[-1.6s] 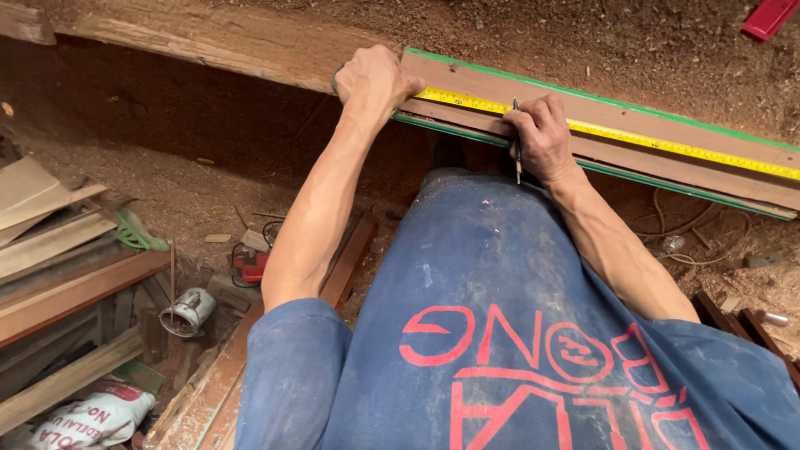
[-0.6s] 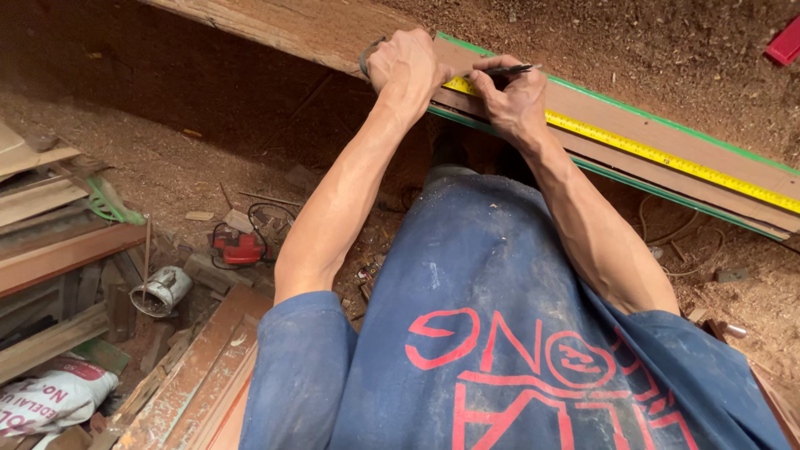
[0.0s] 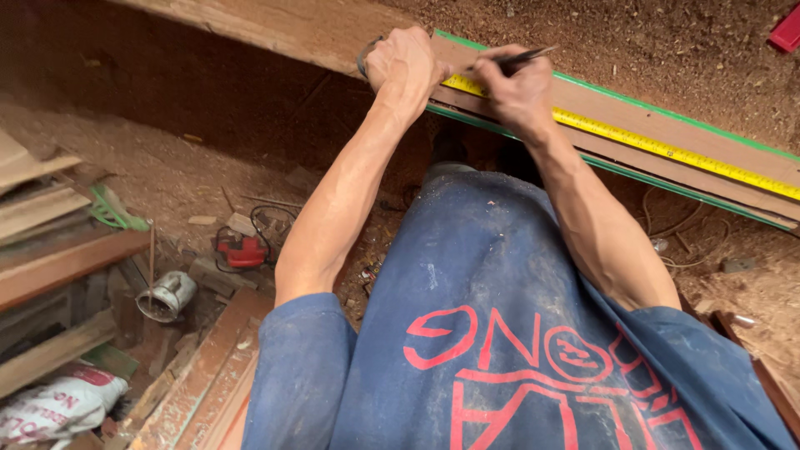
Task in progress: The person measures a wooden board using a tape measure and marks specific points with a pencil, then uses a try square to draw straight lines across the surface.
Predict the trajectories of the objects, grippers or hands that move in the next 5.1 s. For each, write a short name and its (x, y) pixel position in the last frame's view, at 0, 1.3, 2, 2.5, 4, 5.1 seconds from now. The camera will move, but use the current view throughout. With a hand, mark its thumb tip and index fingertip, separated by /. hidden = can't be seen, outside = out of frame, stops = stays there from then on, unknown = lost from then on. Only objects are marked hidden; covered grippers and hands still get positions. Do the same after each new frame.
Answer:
black and yellow tape measure: (375, 60) (375, 62) (348, 51) (336, 54) (345, 53) (754, 33)
black pencil: (512, 60) (551, 71) (541, 136) (530, 132) (470, 59) hidden
left hand: (451, 66)/(420, 63) (448, 68)/(421, 53) (419, 62)/(396, 60) (417, 63)/(378, 63) (423, 63)/(383, 54) (636, 97)/(552, 100)
right hand: (481, 63)/(480, 61) (522, 60)/(520, 64) (538, 118)/(530, 109) (523, 117)/(519, 107) (449, 61)/(452, 57) (781, 24)/(784, 35)

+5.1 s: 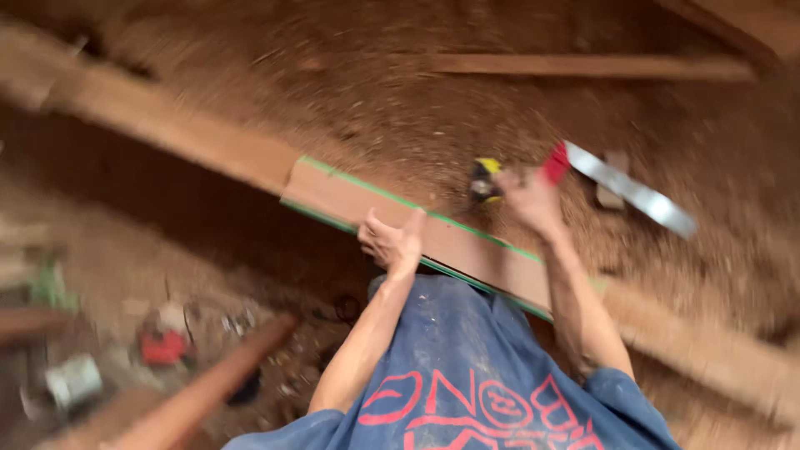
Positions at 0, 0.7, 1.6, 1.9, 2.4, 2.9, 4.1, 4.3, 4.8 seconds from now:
black and yellow tape measure: (486, 180) (517, 160) stops
black pencil: hidden hidden (590, 429) (564, 389) (567, 406) (537, 326) (564, 364) (584, 407) (570, 417)
try square with red handle: (598, 170) (660, 188) (565, 356) (538, 317) (562, 334) (511, 271) (542, 300) (530, 285) (504, 267)
wooden board with green edges: (431, 241) (437, 239) (490, 259) (504, 267) (497, 254) (489, 257) (458, 249) stops
left hand: (423, 213)/(370, 211) (424, 205)/(350, 219) (453, 279)/(506, 247) (485, 294)/(523, 259) (535, 349)/(571, 348) (478, 310)/(526, 281) (520, 320)/(558, 312) (569, 291)/(581, 284) (521, 238)/(523, 233)
right hand: (508, 178)/(520, 186) (625, 195)/(649, 197) (564, 393)/(569, 406) (538, 351)/(542, 370) (536, 354)/(539, 379) (507, 311)/(515, 328) (540, 319)/(536, 347) (577, 365)/(570, 369) (568, 382)/(549, 396)

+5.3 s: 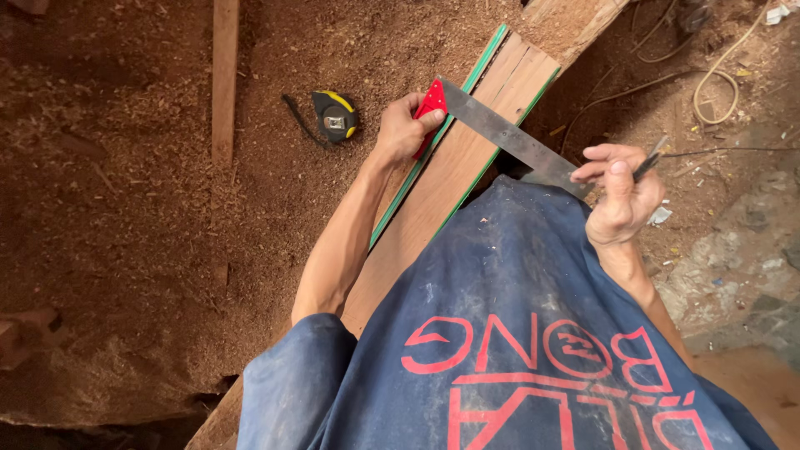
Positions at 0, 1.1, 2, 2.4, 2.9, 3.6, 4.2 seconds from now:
black pencil: (645, 165) (652, 158) (535, 128) (515, 123) (490, 103) (583, 134) (566, 133)
try square with red handle: (481, 120) (480, 130) (471, 123) (469, 119) (460, 114) (482, 121) (481, 122)
right hand: (619, 159)/(598, 157) (633, 149)/(605, 149) (524, 124)/(521, 117) (495, 121)/(497, 115) (466, 100)/(468, 94) (563, 129)/(565, 127) (556, 129)/(554, 125)

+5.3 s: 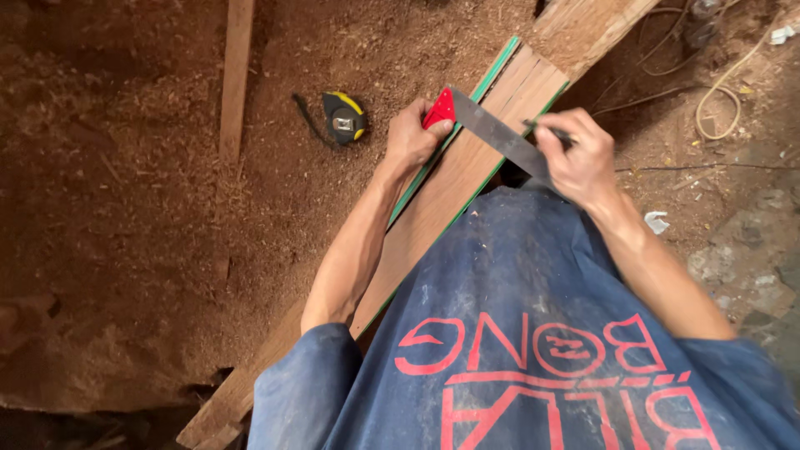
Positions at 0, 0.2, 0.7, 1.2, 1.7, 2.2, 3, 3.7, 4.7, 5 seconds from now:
black pencil: (554, 131) (509, 111) (621, 149) (612, 148) (550, 95) (598, 122) (648, 128) (628, 117) (622, 167) hidden
try square with red handle: (482, 122) (476, 121) (498, 112) (500, 103) (499, 104) (504, 105) (518, 91) (521, 81) (567, 69) (673, 120)
left hand: (451, 125)/(436, 117) (450, 126)/(436, 120) (462, 109)/(450, 104) (467, 102)/(453, 99) (467, 102)/(448, 98) (469, 101)/(451, 95) (478, 84)/(461, 82) (486, 77)/(466, 75) (536, 93)/(528, 76) (539, 181)/(538, 154)
right hand: (543, 135)/(540, 128) (499, 110)/(499, 104) (609, 141)/(610, 137) (612, 140)/(609, 137) (547, 90)/(542, 88) (586, 119)/(581, 124) (645, 120)/(643, 119) (628, 108)/(620, 108) (645, 119)/(617, 122) (703, 117)/(670, 137)

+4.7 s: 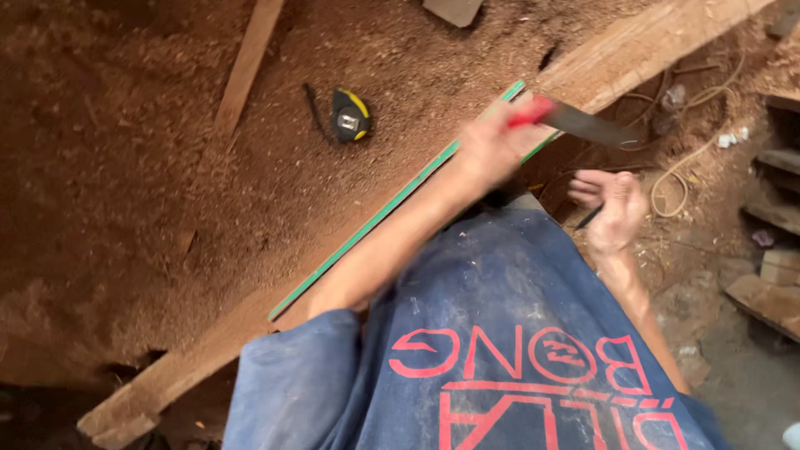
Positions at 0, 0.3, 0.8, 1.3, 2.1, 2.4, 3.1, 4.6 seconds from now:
black pencil: (592, 215) hidden hidden hidden hidden hidden hidden (573, 186)
try square with red handle: (562, 119) (639, 184) (627, 163) (651, 126) (623, 120) (565, 174) (507, 181) (497, 171)
wooden board with green edges: (412, 207) (412, 207) (417, 206) (405, 202) (420, 221) (418, 218) (448, 208) (448, 208)
left hand: (532, 133)/(528, 117) (520, 212)/(524, 188) (441, 234)/(402, 182) (403, 227)/(374, 183) (416, 261)/(396, 231) (419, 249)/(396, 221) (465, 174)/(466, 161) (476, 161)/(461, 154)
right hand: (619, 176)/(595, 175) (664, 186)/(635, 199) (675, 141)/(633, 154) (645, 100)/(623, 115) (583, 151)/(605, 157) (515, 199)/(548, 218) (538, 225)/(547, 240) (567, 185)/(568, 177)

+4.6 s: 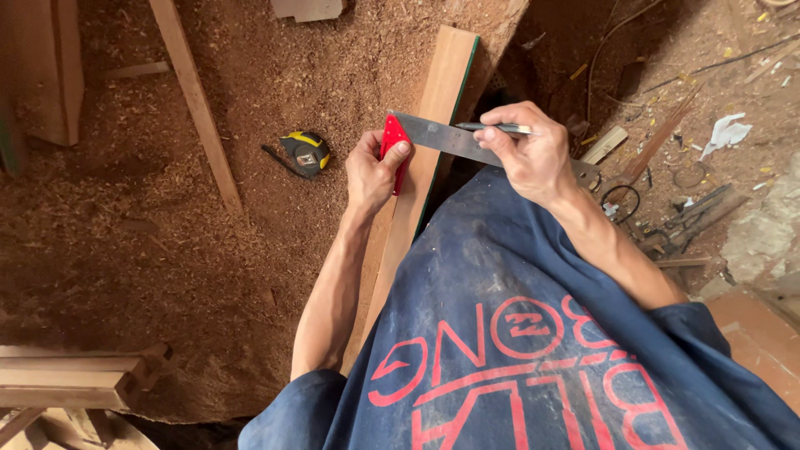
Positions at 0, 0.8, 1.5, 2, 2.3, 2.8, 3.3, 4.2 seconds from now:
black pencil: (494, 127) (524, 99) (526, 104) (547, 79) (530, 75) (473, 69) (574, 41) (462, 88)
try square with red handle: (438, 138) (440, 132) (442, 126) (445, 99) (444, 99) (440, 98) (452, 105) (438, 96)
left hand: (408, 143)/(397, 141) (409, 136)/(399, 132) (411, 131)/(400, 125) (416, 107)/(405, 100) stops
right hand: (485, 131)/(485, 121) (511, 99)/(516, 92) (514, 96)/(517, 104) (532, 71)/(535, 74) (515, 72)/(517, 74) (457, 66)/(459, 64) (560, 33)/(554, 33) (451, 95)/(454, 83)

